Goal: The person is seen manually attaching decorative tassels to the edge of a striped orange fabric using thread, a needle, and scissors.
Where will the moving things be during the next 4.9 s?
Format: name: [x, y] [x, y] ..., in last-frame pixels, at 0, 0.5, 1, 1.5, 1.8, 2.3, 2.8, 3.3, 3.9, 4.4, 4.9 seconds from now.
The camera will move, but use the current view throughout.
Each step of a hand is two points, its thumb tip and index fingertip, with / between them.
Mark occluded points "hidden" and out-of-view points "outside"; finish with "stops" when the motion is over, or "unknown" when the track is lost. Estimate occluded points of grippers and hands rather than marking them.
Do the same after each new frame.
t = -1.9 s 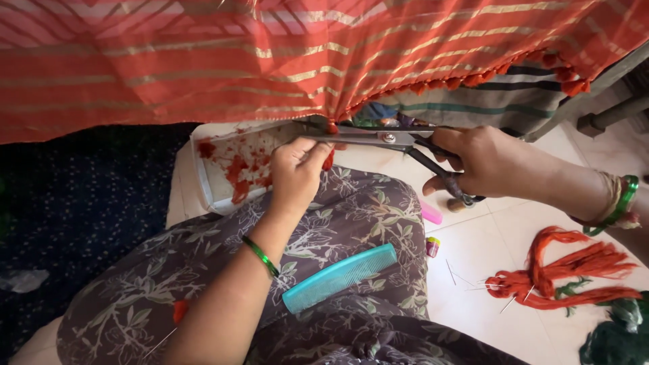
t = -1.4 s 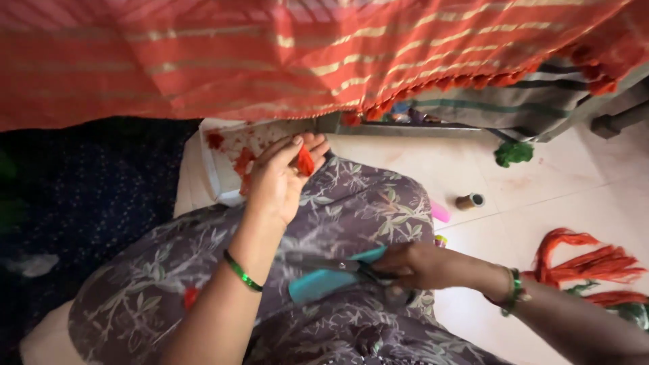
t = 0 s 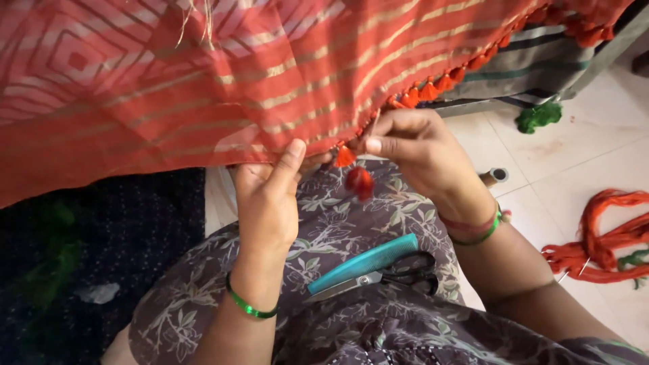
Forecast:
orange fabric with gold stripes: [294, 76] [278, 83] [270, 90] [259, 89] [255, 77] [276, 87] [275, 89] [276, 86] [238, 100] [273, 89] [305, 105]
red-orange thread bundle (tassel): [359, 182] [330, 188] [339, 188] [309, 189] [315, 187] [329, 164] [326, 150] [328, 170] hidden hidden [348, 176]
sewing needle: [374, 124] hidden hidden hidden hidden [359, 111] [347, 131] hidden hidden hidden hidden
left hand: [297, 142]/[304, 127] [304, 163]/[292, 135] [306, 170]/[279, 135] [311, 163]/[328, 163] [314, 145]/[334, 160] [316, 149]/[338, 150] [321, 167]/[316, 157] [323, 168]/[335, 167] [215, 173]/[222, 166] outside [341, 161]/[347, 160]
right hand: [374, 143]/[368, 140] [334, 164]/[328, 169] [340, 163]/[330, 165] [342, 155]/[350, 152] [326, 152]/[334, 144] [367, 101]/[370, 105] [379, 122]/[394, 100] [357, 212]/[359, 191] [364, 147]/[358, 148] [366, 155]/[358, 156] [354, 185]/[348, 183]

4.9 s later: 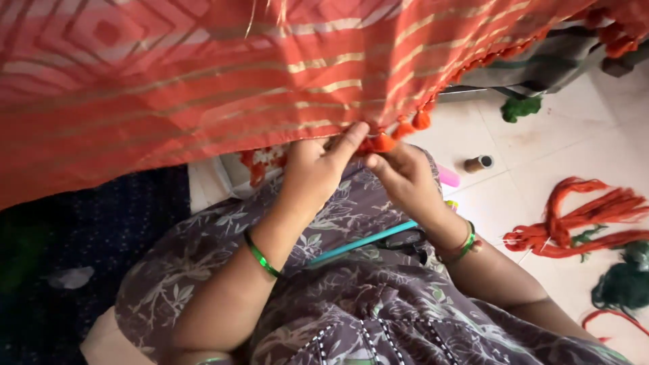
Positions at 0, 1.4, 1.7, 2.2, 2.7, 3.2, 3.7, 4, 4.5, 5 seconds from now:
turquoise plastic comb: [365, 241] [379, 145] [417, 134] [417, 161] [401, 145] [349, 245] stops
orange fabric with gold stripes: [324, 66] [301, 89] [315, 75] [318, 63] [311, 61] [308, 39] [312, 41] [314, 39] [320, 33] [309, 49]
red-orange thread bundle (tassel): [364, 146] [343, 130] [347, 128] [345, 139] [338, 140] [345, 128] hidden hidden hidden [344, 132]
left hand: [360, 129]/[364, 129] [347, 113]/[347, 93] [350, 117]/[365, 106] [349, 118]/[357, 117] [344, 121]/[349, 126] [346, 138]/[357, 139] [361, 131]/[363, 142] [359, 127]/[365, 121] [351, 139]/[356, 144] [330, 124]/[337, 118]
right hand: [370, 156]/[361, 154] [410, 156]/[407, 150] [419, 137]/[413, 125] [422, 145]/[413, 138] [417, 144]/[405, 131] [378, 114]/[349, 112] [363, 146]/[354, 154] [387, 25]/[386, 14] [352, 144]/[352, 144] [639, 126]/[634, 129]

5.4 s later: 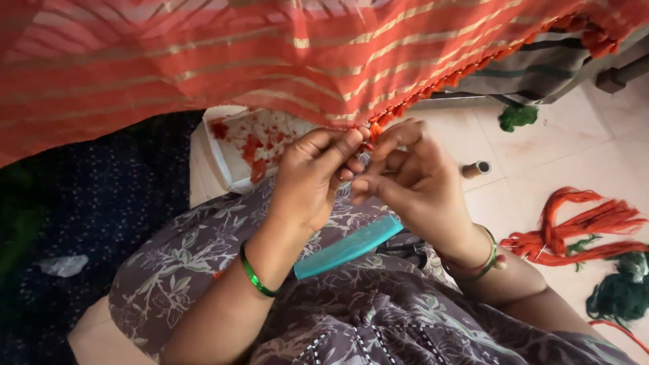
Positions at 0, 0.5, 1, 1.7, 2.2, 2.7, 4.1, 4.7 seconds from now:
orange fabric with gold stripes: [319, 61] [328, 64] [319, 59] [280, 28] [314, 35] [310, 38] [315, 33] [329, 45]
red-orange thread bundle (tassel): [365, 146] [367, 144] [352, 134] [332, 120] [349, 125] hidden hidden [347, 131]
left hand: [352, 135]/[361, 136] [353, 135]/[363, 135] [340, 127]/[342, 130] [326, 130]/[331, 119] [344, 133]/[348, 133] [333, 132]/[330, 126] [342, 133]/[342, 122] [351, 136]/[340, 132]
right hand: [366, 180]/[384, 147] [362, 178]/[389, 163] [370, 181]/[368, 170] [324, 113]/[310, 105] [349, 144]/[346, 121] [353, 117]/[319, 114] [351, 110]/[316, 96] [361, 125]/[356, 125]

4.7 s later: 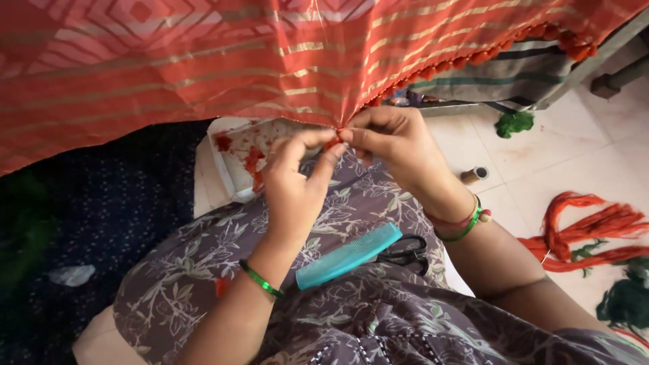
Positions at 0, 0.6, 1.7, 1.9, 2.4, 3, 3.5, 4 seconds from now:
orange fabric with gold stripes: [314, 61] [303, 67] [297, 65] [298, 66] [311, 65] [317, 68] [320, 68] [314, 73]
red-orange thread bundle (tassel): [336, 141] [331, 150] hidden hidden [337, 149] [346, 154] [347, 158] [341, 156]
left hand: [339, 145]/[328, 142] [312, 150]/[305, 145] [329, 150]/[323, 153] [334, 153]/[326, 148] [340, 168]/[338, 166] [332, 154]/[335, 133] [336, 152]/[339, 137] [321, 156]/[321, 146]
right hand: [349, 134]/[344, 135] [340, 143]/[342, 144] [347, 151]/[330, 136] [354, 147]/[343, 136] [353, 132]/[352, 126] [361, 159]/[364, 156] [361, 159]/[363, 150] [360, 159]/[357, 148]

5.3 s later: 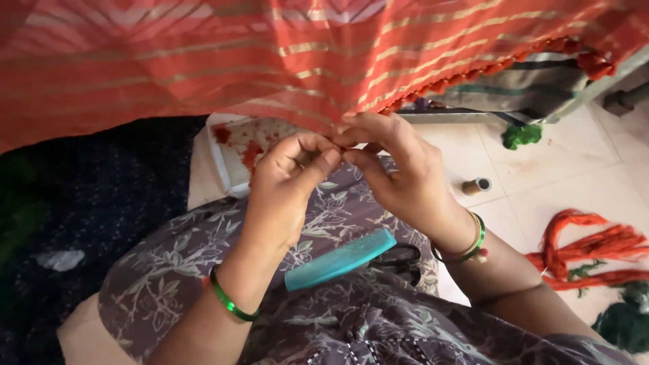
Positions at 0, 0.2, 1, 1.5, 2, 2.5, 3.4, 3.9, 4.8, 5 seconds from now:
black-handled metal scissors: [383, 265] [383, 265] [383, 265] [383, 265] [383, 265] [431, 286] [413, 197] [439, 141] [438, 139] [431, 141]
orange fabric with gold stripes: [314, 61] [310, 60] [325, 59] [317, 55] [297, 61] stops
red-orange thread bundle (tassel): hidden hidden [359, 150] [345, 135] [318, 127] [325, 132] [320, 128] [315, 117] [314, 130] [320, 139]
sewing needle: hidden hidden hidden hidden hidden hidden [322, 141] [314, 134] [317, 145] [322, 155]
left hand: [332, 154]/[333, 149] [326, 155]/[326, 149] [343, 154]/[333, 154] [325, 155]/[321, 157] [317, 149]/[314, 149] [322, 138]/[319, 120] [297, 130]/[296, 125] [312, 152]/[314, 154] [311, 165]/[311, 163] [315, 171]/[316, 166]
right hand: [349, 150]/[351, 119] [347, 156]/[332, 141] [380, 149]/[378, 144] [365, 154]/[367, 150] [397, 238]/[383, 225] [469, 312]/[450, 301] [433, 240]/[439, 217] [486, 181]/[506, 143] [496, 181]/[521, 147] [491, 171]/[516, 140]

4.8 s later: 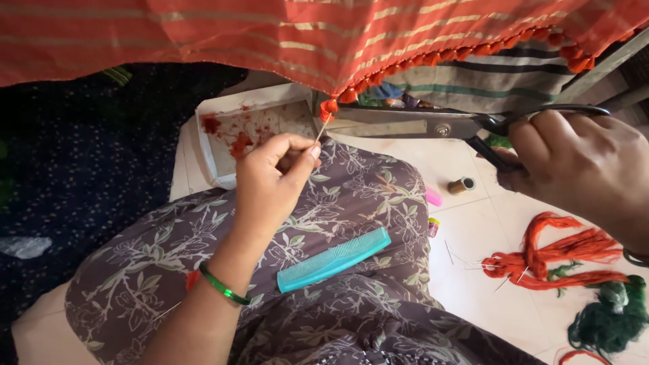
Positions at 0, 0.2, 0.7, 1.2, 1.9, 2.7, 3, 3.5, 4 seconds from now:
black-handled metal scissors: [448, 128] [441, 129] [408, 171] [354, 195] [323, 187] [323, 187] [323, 187] [323, 187] [330, 191]
turquoise plastic comb: [334, 260] [334, 260] [334, 260] [334, 260] [334, 260] [350, 241] [415, 130] [400, 131] [330, 262]
orange fabric with gold stripes: [304, 35] [304, 35] [304, 35] [304, 35] [312, 55] [319, 73] [310, 56] [312, 53] [305, 37]
red-orange thread bundle (tassel): [328, 109] [334, 119] [357, 88] [357, 88] [357, 88] [341, 115] [343, 117] [340, 117] [336, 97]
sewing needle: [321, 131] [326, 141] hidden hidden [454, 228] hidden hidden hidden hidden
left hand: [314, 151]/[314, 149] [319, 157]/[319, 152] [273, 156]/[277, 152] [315, 198]/[316, 194] [301, 126]/[284, 87] [355, 89]/[357, 86] [347, 92]/[349, 82] [352, 98]/[352, 94] [343, 122]/[345, 123]
right hand: [498, 174]/[527, 140] [494, 164]/[521, 133] [454, 191]/[457, 180] [369, 218]/[367, 201] [458, 226]/[458, 226] [357, 243]/[353, 237] [407, 127]/[400, 122] [408, 135]/[402, 125] [360, 225]/[352, 206]

